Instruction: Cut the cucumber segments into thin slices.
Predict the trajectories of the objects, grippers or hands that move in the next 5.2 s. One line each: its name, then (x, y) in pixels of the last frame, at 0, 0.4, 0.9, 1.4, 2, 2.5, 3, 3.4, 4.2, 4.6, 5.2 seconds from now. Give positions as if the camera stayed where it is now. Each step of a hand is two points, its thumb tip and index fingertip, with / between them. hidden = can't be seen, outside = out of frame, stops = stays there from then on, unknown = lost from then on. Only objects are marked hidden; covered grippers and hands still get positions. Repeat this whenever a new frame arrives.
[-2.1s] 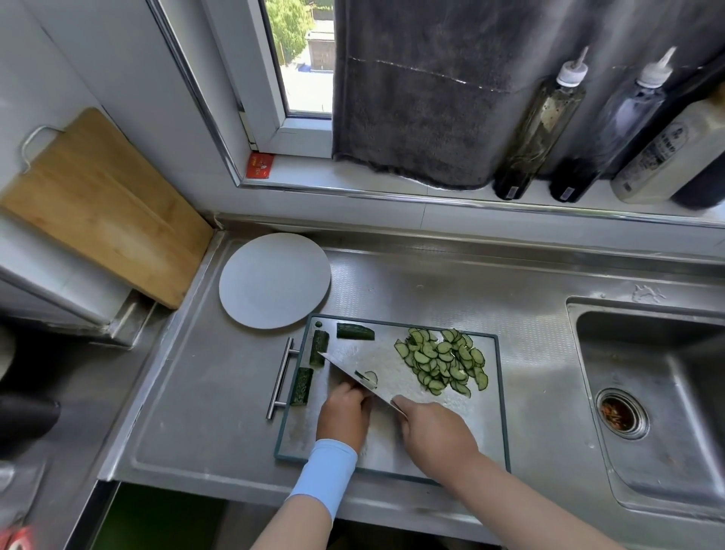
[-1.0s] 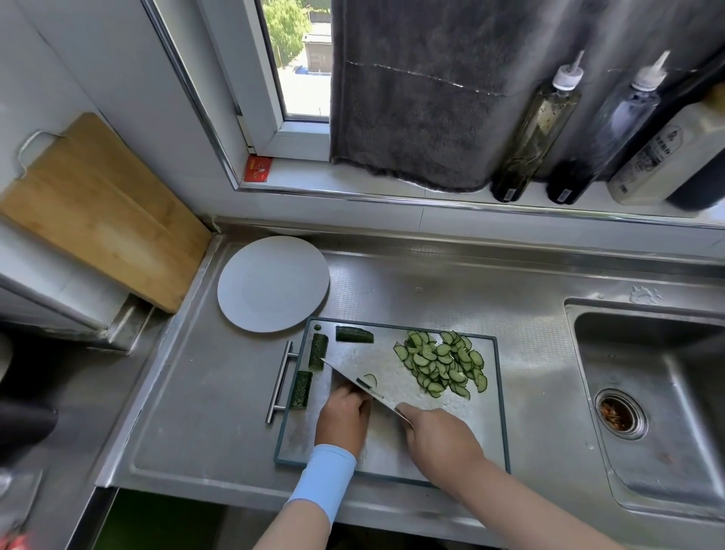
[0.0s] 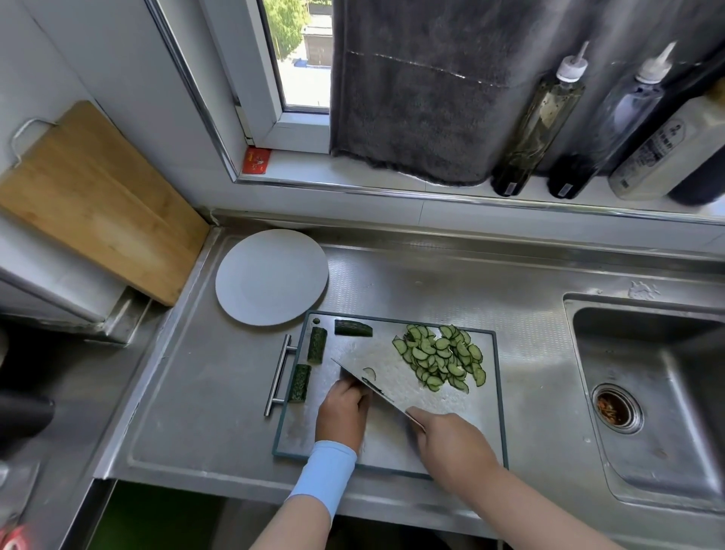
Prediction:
right hand: (425, 426)/(409, 424) (417, 422)/(404, 419) (434, 433)/(420, 434) (410, 414)/(399, 420) (427, 435)/(421, 440) (410, 418)/(397, 419) (433, 439)/(424, 439) (412, 421)/(399, 424) (433, 444)/(421, 445) (413, 422)/(406, 437) (427, 434)/(428, 447)

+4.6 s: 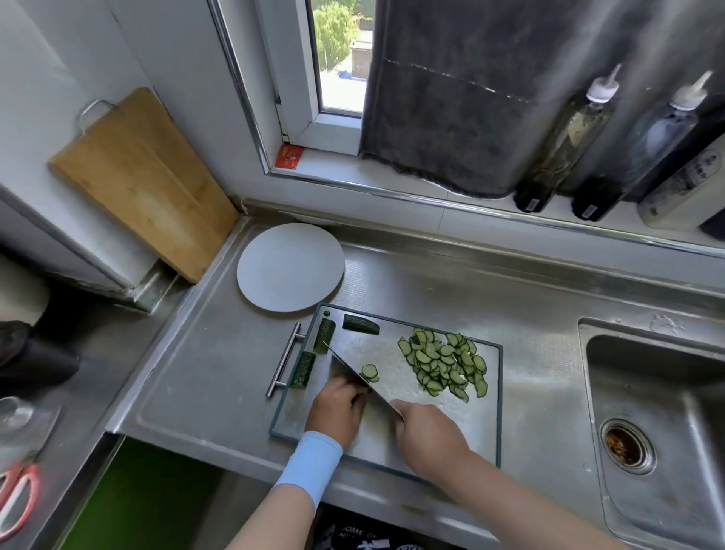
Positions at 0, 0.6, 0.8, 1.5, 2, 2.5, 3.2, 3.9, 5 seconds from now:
steel kitchen knife: (367, 382) (377, 398) (380, 401) (372, 392) (377, 398) (367, 390) (370, 393) (380, 407) (377, 404)
right hand: (407, 420)/(398, 433) (419, 433)/(418, 445) (423, 439)/(422, 450) (410, 429)/(407, 441) (413, 434)/(410, 450) (402, 422)/(398, 435) (406, 431)/(403, 448) (418, 444)/(417, 461) (411, 438)/(412, 460)

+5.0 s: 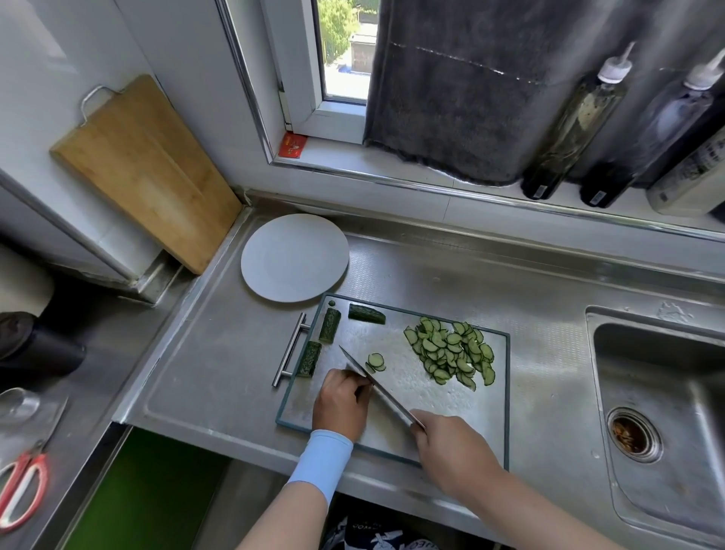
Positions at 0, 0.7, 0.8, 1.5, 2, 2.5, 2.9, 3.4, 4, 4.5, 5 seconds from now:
steel kitchen knife: (385, 392) (372, 375) (374, 379) (378, 386) (375, 379) (383, 389) (365, 371) (380, 386) (380, 386) (381, 368) (423, 356)
left hand: (365, 394)/(369, 387) (364, 394)/(368, 388) (365, 395)/(368, 389) (365, 395)/(368, 387) (365, 394)/(368, 386) (365, 394)/(367, 388) (363, 393)/(366, 388) (364, 395)/(368, 387) (364, 394)/(367, 389) (365, 388)/(369, 386) (335, 345)/(350, 332)
right hand: (420, 425)/(422, 447) (408, 412)/(408, 431) (410, 413)/(411, 432) (414, 420)/(410, 440) (407, 412)/(411, 434) (419, 422)/(421, 444) (403, 406)/(401, 425) (415, 418)/(419, 441) (416, 418)/(418, 440) (409, 394)/(412, 417) (464, 378)/(444, 356)

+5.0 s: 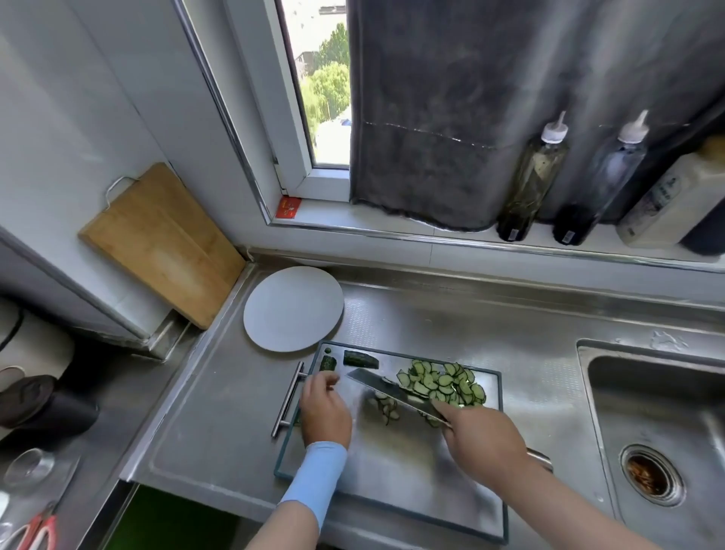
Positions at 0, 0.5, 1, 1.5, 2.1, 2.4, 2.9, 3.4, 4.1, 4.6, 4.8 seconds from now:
steel kitchen knife: (410, 399) (417, 413) (413, 414) (388, 411) (376, 423) (373, 431) (414, 402) (391, 386) (377, 404) (385, 407) (396, 401)
tapered dark green cucumber segment: (360, 359) (360, 359) (360, 359) (360, 359) (360, 359) (360, 359) (366, 360) (359, 406) (370, 417) (369, 412) (367, 423)
left hand: (327, 392)/(340, 378) (397, 408)/(415, 398) (393, 403)/(411, 390) (359, 395)/(382, 387) (313, 357)/(330, 349) (323, 401)/(340, 392) (352, 366)/(364, 343) (352, 409)/(359, 396) (374, 414)/(379, 408) (375, 408)/(376, 408) (358, 408)/(371, 403)
right hand: (450, 419)/(431, 398) (470, 464)/(453, 439) (450, 417)/(434, 409) (431, 421)/(413, 410) (403, 437)/(402, 438) (396, 466)/(400, 488) (433, 437)/(427, 449) (412, 413)/(401, 416) (404, 435)/(393, 434) (414, 440)/(406, 436) (423, 434)/(412, 434)

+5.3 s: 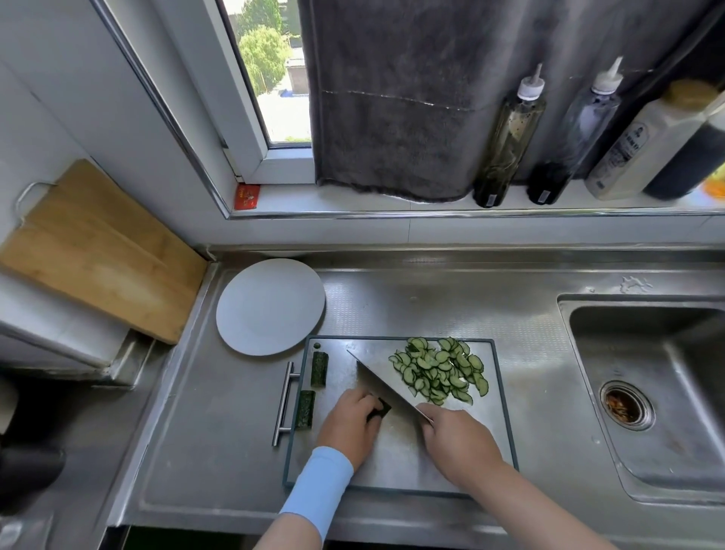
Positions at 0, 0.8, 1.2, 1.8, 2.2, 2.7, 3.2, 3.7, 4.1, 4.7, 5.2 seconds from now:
steel kitchen knife: (393, 395) (425, 395) (417, 391) (394, 394) (385, 400) (392, 405) (393, 404) (392, 404) (391, 403) (392, 402) (373, 389)
left hand: (379, 418)/(380, 410) (385, 363)/(393, 367) (359, 341)/(372, 328) (383, 407)/(385, 400) (380, 424)/(385, 417) stops
right hand: (432, 421)/(420, 423) (469, 467)/(450, 415) (458, 428)/(439, 398) (429, 416)/(413, 406) (425, 426)/(412, 411) (435, 435)/(421, 421) (436, 433)/(421, 420) (434, 434)/(422, 420) (434, 432)/(421, 419) (434, 430)/(419, 420) (413, 417)/(400, 411)

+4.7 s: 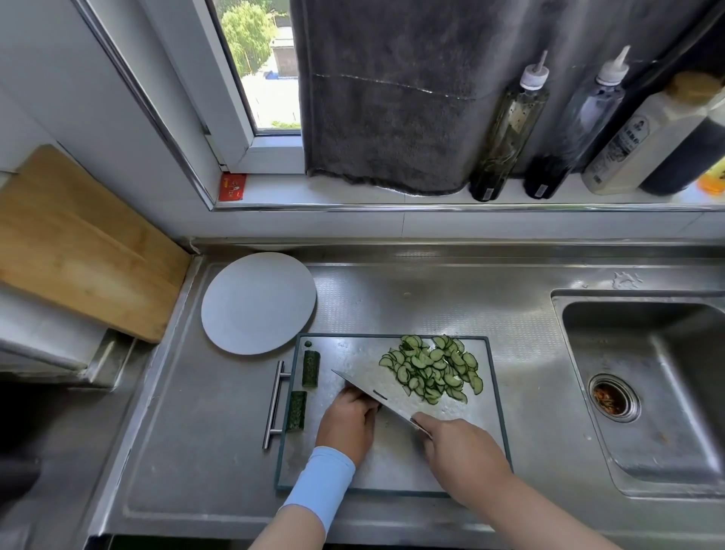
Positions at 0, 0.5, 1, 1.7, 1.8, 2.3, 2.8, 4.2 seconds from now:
steel kitchen knife: (386, 404) (367, 390) (386, 407) (371, 397) (378, 403) (384, 404) (374, 402) (390, 413)
right hand: (430, 432)/(414, 422) (408, 419)/(395, 412) (434, 437)/(416, 428) (410, 422)/(398, 416) (422, 431)/(407, 421) (427, 432)/(408, 424) (419, 430)/(404, 423) (436, 445)/(418, 435)

